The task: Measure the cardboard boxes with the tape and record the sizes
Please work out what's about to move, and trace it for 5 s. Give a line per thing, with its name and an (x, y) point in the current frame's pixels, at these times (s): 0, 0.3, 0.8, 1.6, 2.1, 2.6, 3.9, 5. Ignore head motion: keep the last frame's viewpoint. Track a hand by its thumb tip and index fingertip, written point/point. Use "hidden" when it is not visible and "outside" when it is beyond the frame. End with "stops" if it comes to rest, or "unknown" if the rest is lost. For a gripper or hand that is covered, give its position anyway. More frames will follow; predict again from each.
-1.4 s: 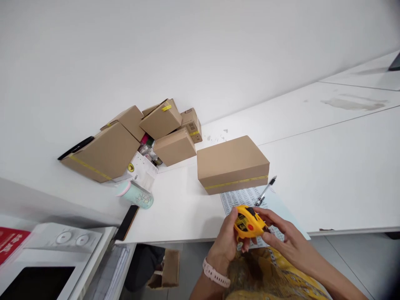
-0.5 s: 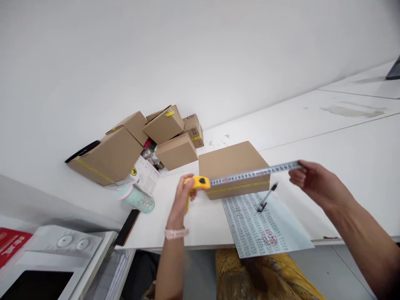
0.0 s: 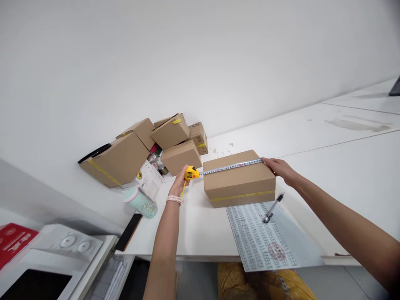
yellow tape measure: (192, 173) (196, 173) (193, 176) (198, 178) (217, 188) (243, 203) (204, 205) (245, 224)
cardboard box with yellow tape stripe: (239, 178) (239, 178) (239, 178) (239, 178) (239, 178) (239, 178) (237, 178) (229, 174)
right hand: (260, 159)/(266, 166) (258, 159)/(260, 167) (256, 160)/(258, 158) (257, 155)/(257, 156) (242, 144)/(238, 148) (232, 157)/(229, 156) (271, 166)/(260, 161) (241, 151)/(229, 146)

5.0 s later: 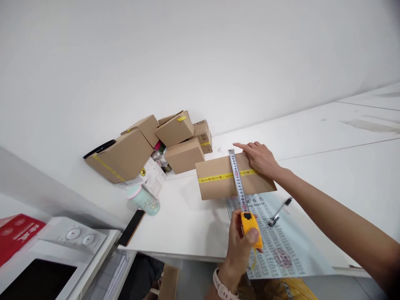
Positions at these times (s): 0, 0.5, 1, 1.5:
yellow tape measure: (251, 228) (256, 235) (251, 231) (250, 231)
left hand: (257, 228)/(250, 215) (265, 235)/(255, 220) (250, 227)/(253, 221) (249, 226)/(252, 221)
right hand: (248, 151)/(235, 146) (248, 153)/(232, 151) (246, 154)/(230, 151) (246, 156)/(229, 153)

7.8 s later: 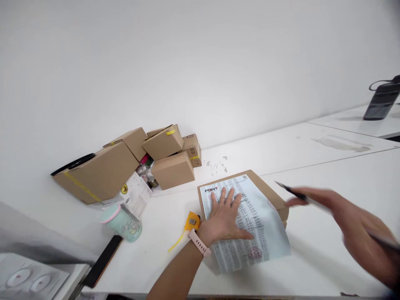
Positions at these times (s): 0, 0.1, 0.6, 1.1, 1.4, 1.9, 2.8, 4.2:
light blue printed paper sheet: (244, 222) (241, 216) (240, 212) (242, 210) (242, 211) (249, 236) (252, 239) (252, 246)
black and clear pen: (331, 212) (295, 179) (243, 172) (244, 171) (244, 172) (245, 180) (256, 169) (264, 167)
left hand: (258, 240)/(241, 194) (256, 236)/(241, 194) (255, 234)/(240, 194) (258, 235)/(240, 195) (256, 237)/(240, 195) (272, 260)/(245, 204) (241, 218)/(241, 199) (242, 187)/(247, 187)
right hand: (322, 208)/(287, 192) (271, 166)/(256, 169) (234, 166)/(229, 171) (234, 167)/(230, 173) (235, 167)/(230, 172) (236, 177)/(232, 179) (238, 174)/(238, 183) (245, 177)/(248, 180)

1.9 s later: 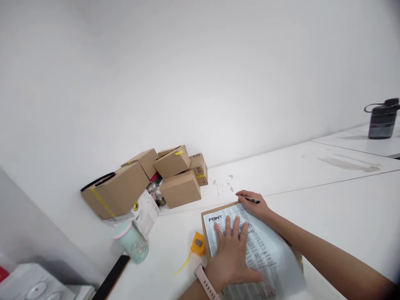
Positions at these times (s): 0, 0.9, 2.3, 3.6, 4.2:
light blue printed paper sheet: (253, 254) (256, 258) (258, 267) (263, 272) (263, 273)
black and clear pen: (249, 198) (256, 187) (264, 185) (258, 183) (257, 186)
left hand: (274, 279)/(248, 221) (244, 236)/(245, 217) (245, 205)/(251, 205) (243, 197)/(248, 201) (248, 203)/(251, 201)
right hand: (240, 195)/(237, 197) (240, 191)/(242, 201) (248, 195)/(251, 198) (245, 196)/(248, 197) (245, 198)/(248, 199)

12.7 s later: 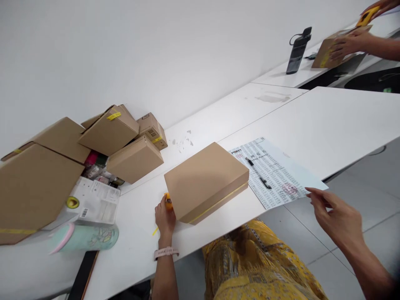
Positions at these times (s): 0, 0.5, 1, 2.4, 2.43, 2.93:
yellow tape measure: (169, 202) (173, 241) (204, 238) (153, 212) stops
left hand: (175, 205)/(168, 196) (161, 268)/(166, 224) (203, 260)/(194, 213) (150, 213)/(154, 209) stops
right hand: (313, 197)/(307, 190) (234, 215)/(218, 220) (223, 221)/(209, 213) (228, 161)/(229, 160) (228, 161)/(229, 159) (229, 160)/(232, 165)

